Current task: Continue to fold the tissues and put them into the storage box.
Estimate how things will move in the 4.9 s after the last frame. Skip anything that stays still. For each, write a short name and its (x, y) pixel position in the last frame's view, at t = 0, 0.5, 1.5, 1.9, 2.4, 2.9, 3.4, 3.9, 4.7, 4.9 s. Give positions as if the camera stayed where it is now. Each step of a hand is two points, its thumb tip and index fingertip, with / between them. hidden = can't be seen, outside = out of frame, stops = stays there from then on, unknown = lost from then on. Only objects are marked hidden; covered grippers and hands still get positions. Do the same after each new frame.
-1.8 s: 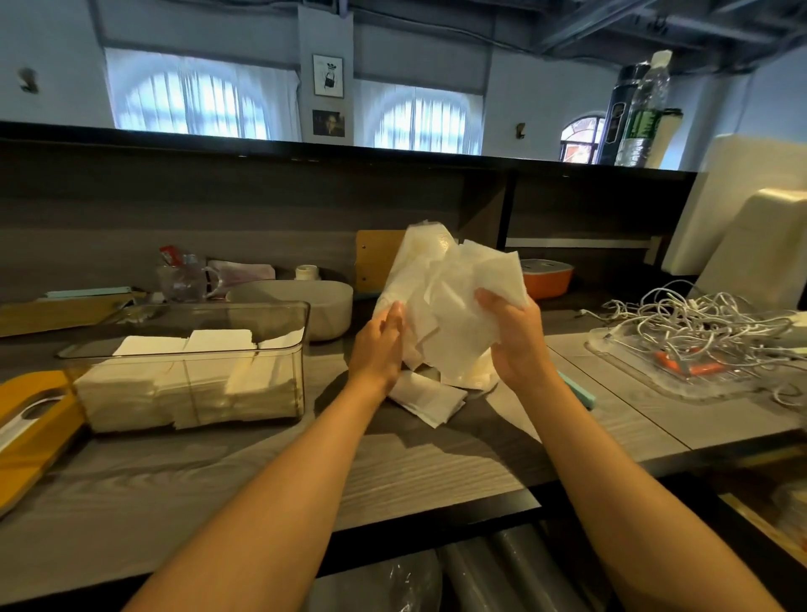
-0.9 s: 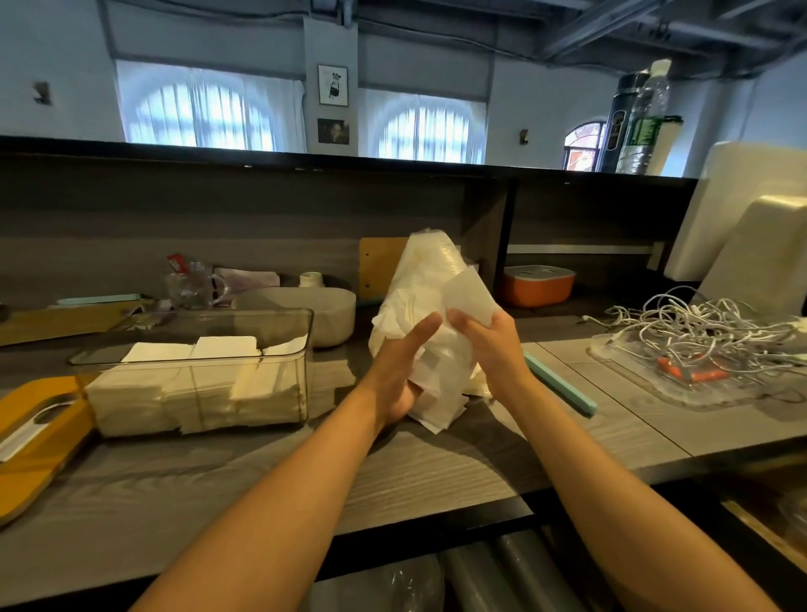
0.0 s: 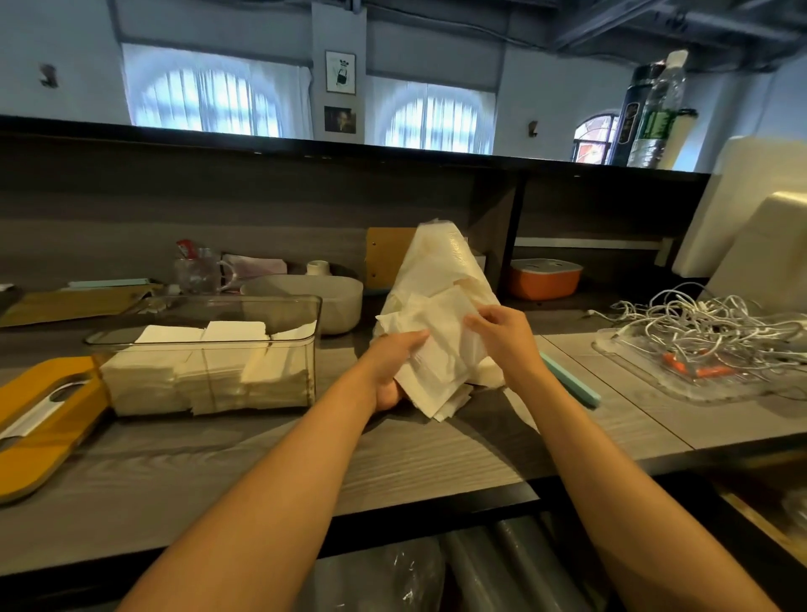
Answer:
stack of white tissues: (439, 347) (431, 342) (439, 316) (423, 325) (434, 331) (441, 333) stops
left hand: (430, 334)/(431, 332) (403, 294)/(430, 313) (413, 308)/(417, 307) (417, 314)/(416, 306) (412, 304)/(426, 311) (416, 315)/(426, 319) (419, 319)/(431, 324) (410, 299)/(434, 315) (410, 306)/(436, 311) (407, 307)/(435, 315)
right hand: (464, 317)/(465, 331) (439, 322)/(437, 317) (472, 300)/(469, 294) (442, 310)/(446, 309) (449, 304)/(457, 294) (462, 298)/(463, 287) (469, 300)/(473, 291) (463, 294)/(473, 282) (459, 295)/(456, 290) (465, 293)/(461, 286)

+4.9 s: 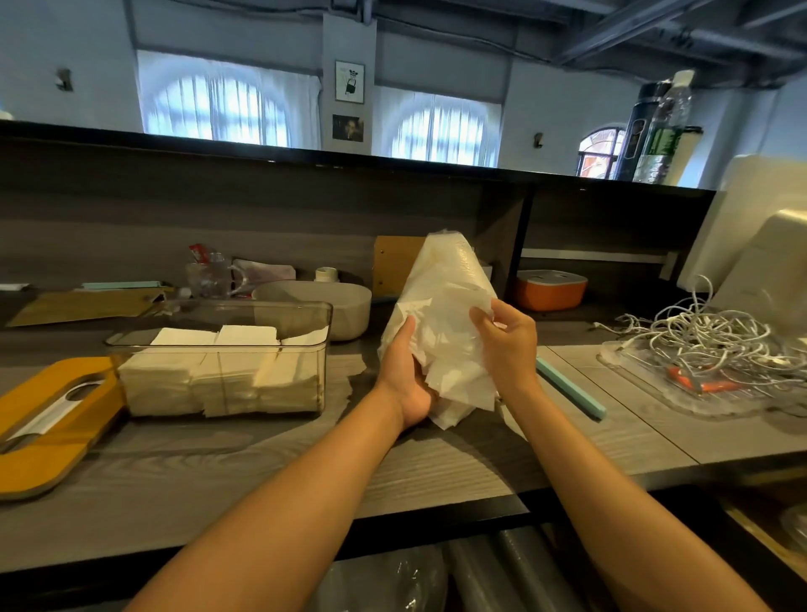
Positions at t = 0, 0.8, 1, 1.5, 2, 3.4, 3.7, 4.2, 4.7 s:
stack of white tissues: (450, 343) (447, 355) (445, 355) (443, 355) (446, 363) (430, 334) (425, 329) (464, 315) (448, 336)
left hand: (416, 316)/(443, 324) (426, 309)/(431, 323) (420, 317)/(420, 328) (420, 319)/(420, 328) (425, 322)/(436, 331) (424, 314)/(430, 307) (398, 313)/(411, 316) (398, 321)/(402, 318) (412, 317)/(439, 326)
right hand: (473, 303)/(470, 296) (462, 316)/(461, 327) (456, 318)/(454, 321) (461, 337)/(461, 338) (442, 331)/(450, 325) (459, 315)/(461, 311) (436, 330)/(441, 330) (500, 292)/(488, 286) (459, 321)/(468, 307)

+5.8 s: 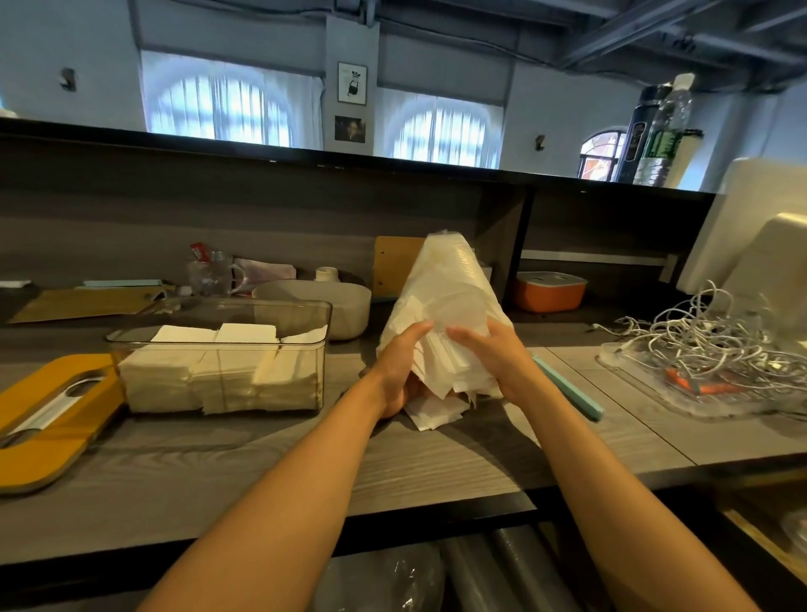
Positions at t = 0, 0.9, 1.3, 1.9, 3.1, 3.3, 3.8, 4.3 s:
stack of white tissues: (446, 346) (456, 334) (449, 343) (460, 327) (464, 309) (444, 315) (429, 329) (411, 313)
left hand: (430, 323)/(449, 328) (409, 306)/(448, 322) (422, 324)/(444, 326) (397, 308)/(435, 317) (423, 321)/(427, 306) (406, 301)/(429, 301) (442, 322)/(435, 312) (420, 308)/(422, 305)
right hand: (443, 323)/(459, 317) (467, 304)/(472, 296) (447, 332)/(461, 320) (481, 298)/(494, 283) (495, 281)/(503, 275) (452, 298)/(464, 289) (455, 296)/(447, 294) (448, 298)/(441, 307)

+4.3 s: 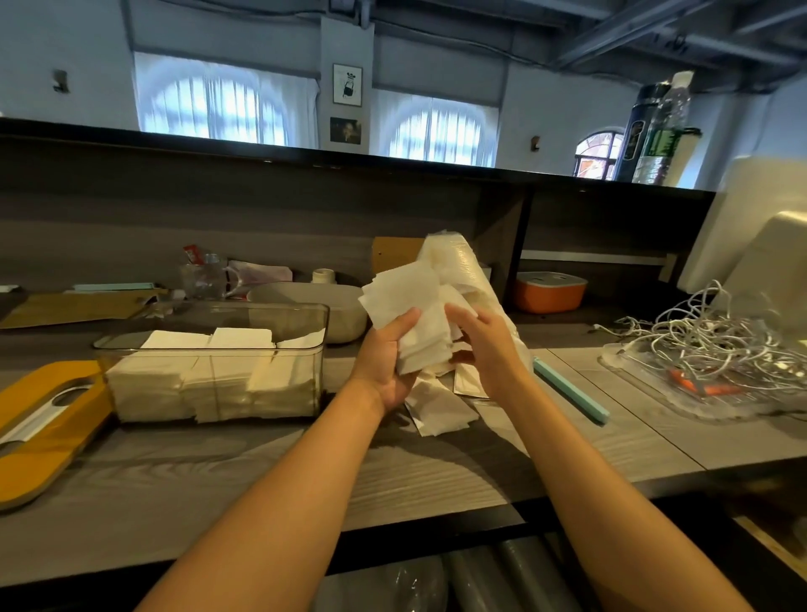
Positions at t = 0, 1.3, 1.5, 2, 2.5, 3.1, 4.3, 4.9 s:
stack of white tissues: (411, 315) (448, 354) (448, 355) (427, 356) (387, 395) (372, 411) (374, 427) (377, 427)
left hand: (420, 310)/(422, 307) (462, 360)/(459, 331) (461, 356)/(455, 327) (418, 339)/(407, 332) (368, 380)/(352, 362) (329, 361)/(333, 374) (336, 369)/(344, 386) (339, 372)/(357, 389)
right hand: (449, 299)/(442, 309) (448, 310)/(448, 299) (445, 314)/(455, 309) (439, 339)/(443, 324) (399, 388)/(411, 362) (404, 356)/(402, 380) (406, 365)/(396, 368) (396, 371)/(388, 374)

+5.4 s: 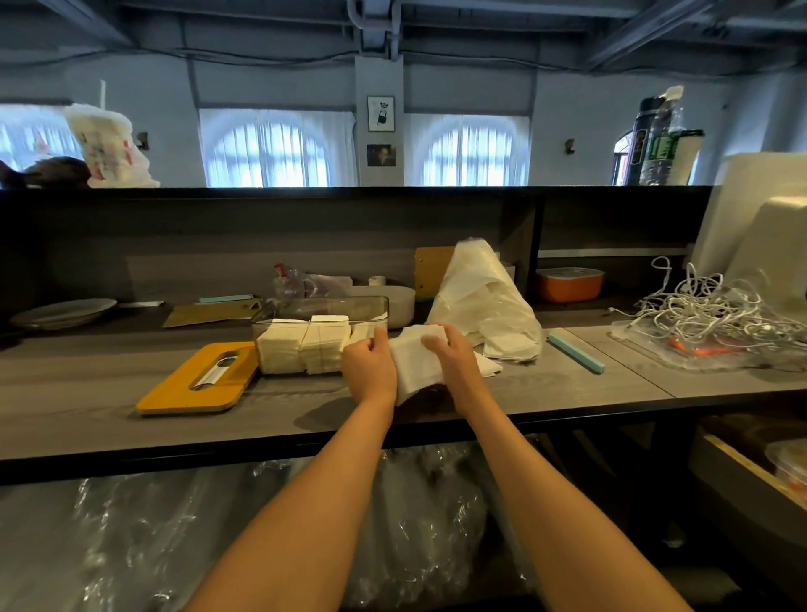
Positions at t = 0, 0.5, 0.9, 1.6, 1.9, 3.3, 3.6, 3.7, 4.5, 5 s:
stack of white tissues: (417, 361) (443, 349) (420, 341) (436, 342) (426, 359) (426, 370) stops
left hand: (378, 324)/(391, 355) (445, 344)/(440, 351) (413, 328)/(409, 337) (420, 340)/(410, 329) (399, 331)/(400, 336) (395, 336)/(402, 341) (392, 333)/(396, 343) (390, 335)/(392, 339) (387, 340)/(400, 353) (387, 336)/(398, 346)
right hand: (425, 335)/(422, 330) (455, 332)/(455, 325) (415, 331)/(416, 333) (446, 334)/(468, 323) (429, 345)/(433, 336) (441, 336)/(433, 337) (435, 339)/(430, 344) (451, 342)/(443, 349) (438, 332)/(428, 331) (440, 341)/(433, 343)

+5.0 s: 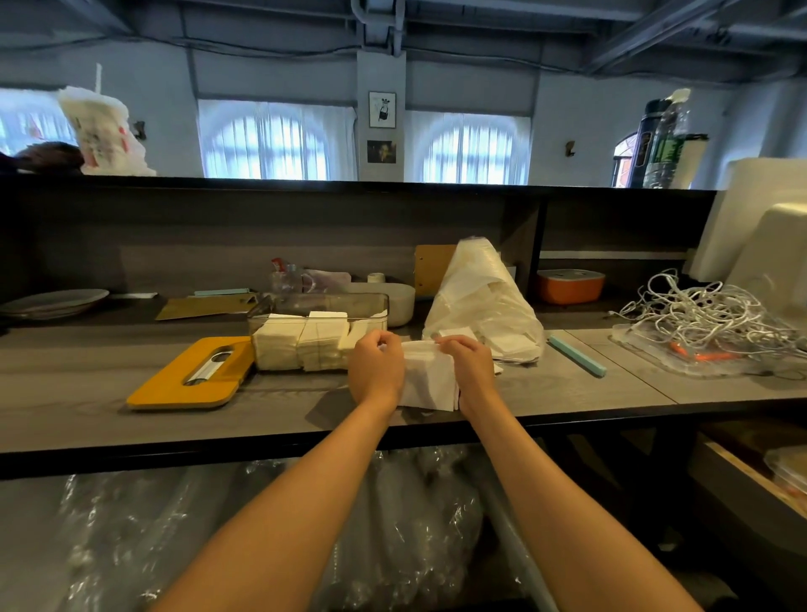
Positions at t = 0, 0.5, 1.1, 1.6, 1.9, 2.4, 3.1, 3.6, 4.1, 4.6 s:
stack of white tissues: (426, 375) (424, 377) (405, 358) (420, 361) (423, 355) (391, 355) (404, 371) (403, 360) (358, 280) (367, 299)
left hand: (387, 334)/(398, 345) (391, 330)/(398, 336) (367, 309)/(376, 342) (425, 357)/(409, 351) (420, 328)/(417, 337) (384, 341)/(374, 334) (361, 342)/(379, 340) (376, 306)/(383, 344) (353, 278)/(349, 274) (353, 306)/(349, 310)
right hand: (440, 341)/(434, 343) (432, 338)/(422, 337) (392, 357)/(403, 331) (431, 340)/(426, 334) (442, 319)/(428, 326) (410, 363)/(405, 335) (425, 335)/(421, 343) (420, 319)/(421, 318) (361, 264)/(376, 263) (366, 291)/(381, 284)

